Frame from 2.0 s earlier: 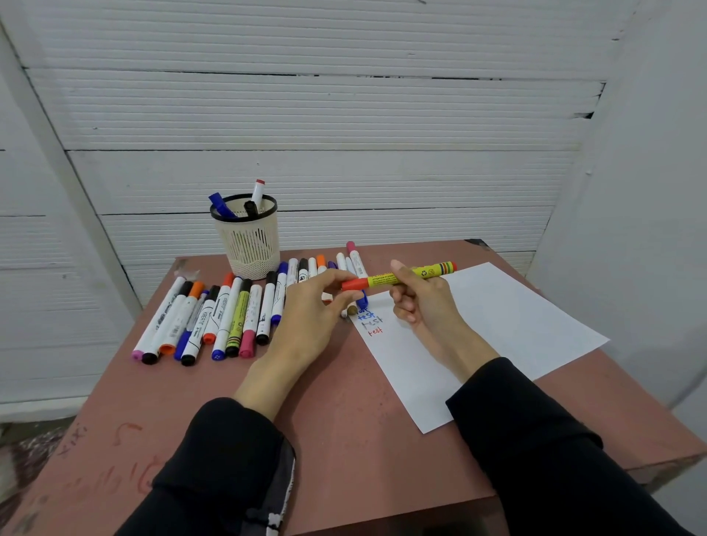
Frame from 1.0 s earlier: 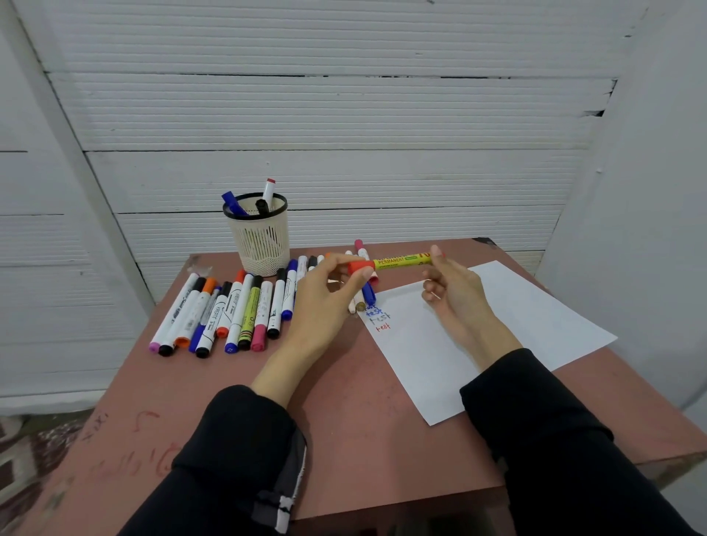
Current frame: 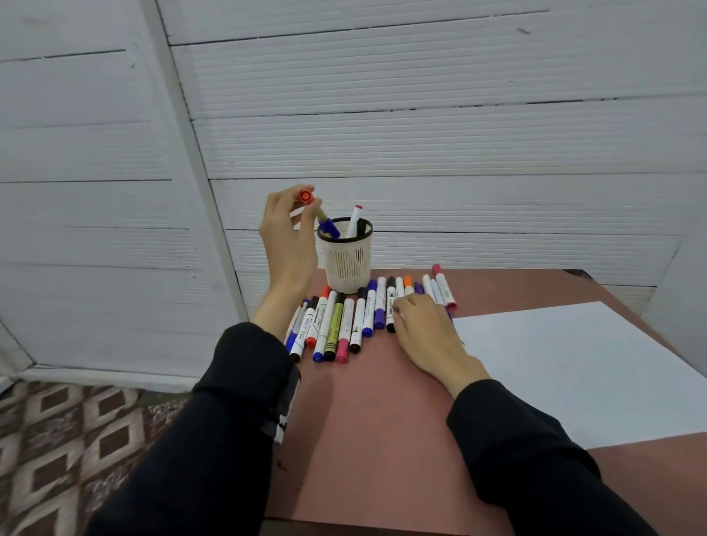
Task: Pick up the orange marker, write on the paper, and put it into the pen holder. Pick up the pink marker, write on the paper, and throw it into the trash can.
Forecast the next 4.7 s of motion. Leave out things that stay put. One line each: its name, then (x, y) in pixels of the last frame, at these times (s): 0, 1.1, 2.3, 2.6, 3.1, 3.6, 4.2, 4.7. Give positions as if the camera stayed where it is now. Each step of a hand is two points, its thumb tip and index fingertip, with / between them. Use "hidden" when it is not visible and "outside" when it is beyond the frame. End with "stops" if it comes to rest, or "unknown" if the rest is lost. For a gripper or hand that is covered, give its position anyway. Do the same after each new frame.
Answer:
yellow marker with orange cap: (319, 213) (331, 234) stops
white marker with pink cap: (444, 287) (440, 278) (462, 301) (456, 318) (477, 323) (509, 293) (504, 321) (498, 326)
left hand: (313, 201)/(313, 188) (368, 304)/(358, 298) (436, 298)/(430, 303) (398, 319)/(414, 279) (396, 299)/(400, 288) (419, 291)/(416, 299) (425, 292)/(418, 305) (424, 292)/(413, 293)
right hand: (399, 307)/(393, 301) (451, 284)/(444, 296) (482, 309)/(477, 294) (441, 322)/(467, 325) (447, 315)/(491, 348) (515, 295)/(501, 282) (461, 309)/(475, 327) (473, 329)/(492, 341)

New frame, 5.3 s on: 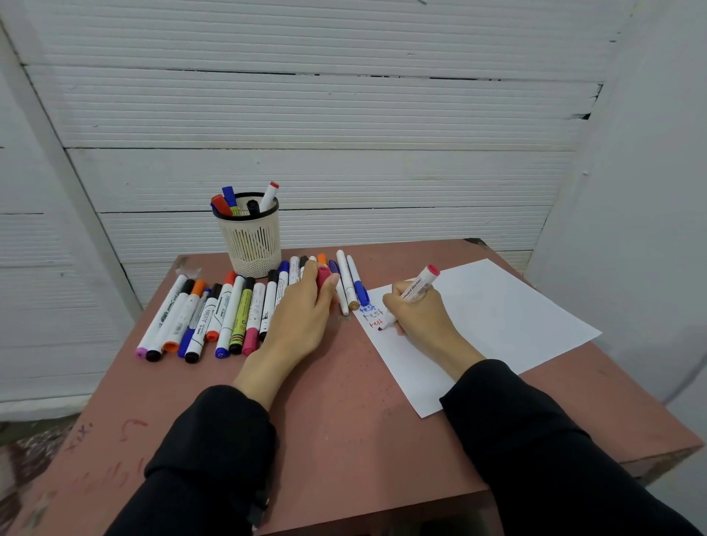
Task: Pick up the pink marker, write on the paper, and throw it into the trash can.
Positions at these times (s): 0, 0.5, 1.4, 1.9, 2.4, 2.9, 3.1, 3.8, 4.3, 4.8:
white marker with pink cap: (410, 294) (413, 292) (413, 270) (391, 272) (370, 279) (374, 287) (370, 277) outside (646, 461) (605, 530)
left hand: (337, 271)/(330, 282) (336, 271)/(331, 278) (325, 265)/(338, 274) (334, 269)/(343, 267) (329, 271)/(340, 267) (338, 284)/(345, 269) (334, 270)/(345, 257) (612, 312)/(615, 311) (632, 349)/(605, 351) (629, 345)/(608, 350)
right hand: (389, 300)/(403, 310) (391, 295)/(406, 307) (422, 254)/(398, 263) (404, 266)/(403, 272) (386, 278)/(384, 275) (390, 269)/(391, 303) (387, 266)/(384, 284) outside (630, 445)/(629, 446) (649, 439)/(636, 438)

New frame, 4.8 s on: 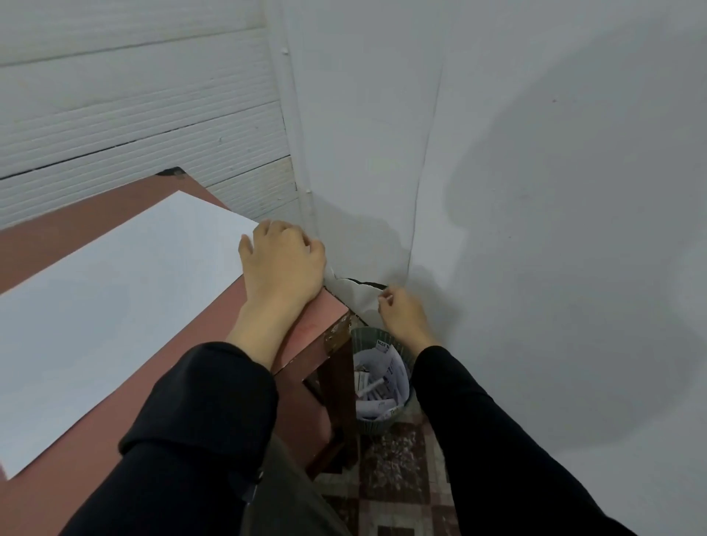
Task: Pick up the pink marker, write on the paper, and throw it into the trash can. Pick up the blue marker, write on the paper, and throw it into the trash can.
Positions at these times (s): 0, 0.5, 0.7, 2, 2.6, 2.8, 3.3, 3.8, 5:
left hand: (307, 236)/(302, 246) (113, 242)/(127, 229) outside outside outside outside outside outside outside
right hand: (383, 297)/(377, 300) (224, 166)/(217, 174) (52, 218)/(49, 229) outside (29, 273)/(63, 267) (4, 290)/(57, 265) outside outside outside

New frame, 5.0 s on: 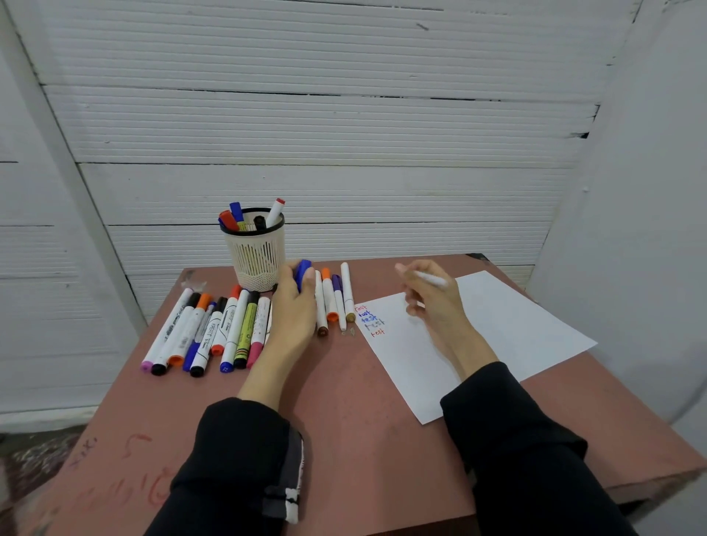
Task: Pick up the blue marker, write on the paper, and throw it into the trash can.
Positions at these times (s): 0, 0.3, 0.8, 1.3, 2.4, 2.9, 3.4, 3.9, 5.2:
slim white marker with blue cap: (425, 277) (409, 303) (406, 307) (408, 305) (434, 291) (408, 276) (410, 277) (390, 285) outside
left hand: (307, 267)/(308, 262) (313, 272)/(310, 270) (317, 272)/(313, 270) (320, 272)/(314, 270) (331, 277)/(332, 269) (329, 280)/(341, 266) (346, 284)/(352, 276) (354, 285)/(361, 290) (579, 315)/(582, 296)
right hand: (399, 266)/(402, 274) (377, 283)/(390, 311) (378, 306)/(393, 322) (385, 303)/(401, 319) (399, 265)/(413, 290) (399, 268)/(395, 276) (401, 267)/(398, 277) (384, 278)/(385, 286) (694, 289)/(674, 293)

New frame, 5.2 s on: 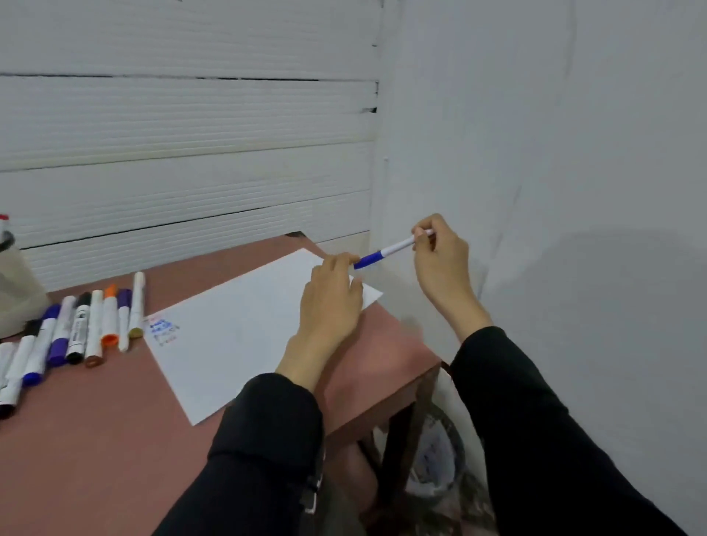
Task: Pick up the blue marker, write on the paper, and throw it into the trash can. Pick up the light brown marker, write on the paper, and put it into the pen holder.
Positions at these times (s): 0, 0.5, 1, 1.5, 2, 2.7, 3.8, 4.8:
slim white marker with blue cap: (392, 249) (479, 344) (450, 419) (442, 464) hidden hidden hidden hidden
white marker with light brown end: (137, 305) (137, 305) (137, 305) (137, 305) (137, 305) (137, 305) (175, 274) (184, 314)
left hand: (353, 272)/(356, 255) (419, 303)/(406, 292) (416, 303)/(399, 301) (417, 288)/(414, 292) (265, 287)/(268, 280) (149, 312)/(121, 305) (102, 254)/(123, 267) (123, 320)/(121, 279)
right hand: (422, 230)/(411, 236) (481, 323)/(474, 329) (452, 408)/(446, 404) (462, 350)/(453, 350) (352, 242)/(341, 242) (202, 302)/(205, 296) (198, 281)/(192, 267) (140, 318)/(150, 319)

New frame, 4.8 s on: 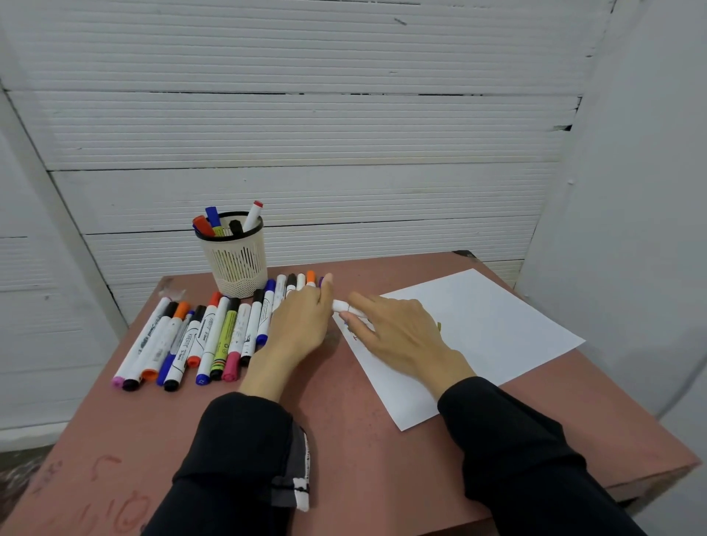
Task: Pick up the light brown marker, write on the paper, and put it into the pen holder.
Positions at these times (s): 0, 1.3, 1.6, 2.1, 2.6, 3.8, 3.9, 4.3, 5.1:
white marker with light brown end: (370, 313) (399, 298) (399, 301) (401, 301) (402, 300) (420, 282) (419, 282) (413, 284) (406, 278)
left hand: (319, 306)/(323, 270) (325, 274)/(312, 287) (324, 277)/(313, 290) (325, 278)/(314, 291) (327, 278)/(317, 292) (342, 286)/(351, 290) (346, 286)/(353, 288) (365, 295)/(368, 287) (368, 278)/(372, 280)
right hand: (346, 311)/(354, 313) (353, 297)/(373, 321) (367, 310)/(381, 326) (373, 311)/(385, 321) (374, 309)/(389, 318) (400, 262)/(396, 285) (396, 265)/(395, 286) (392, 271)/(416, 290) (394, 259)/(402, 283)

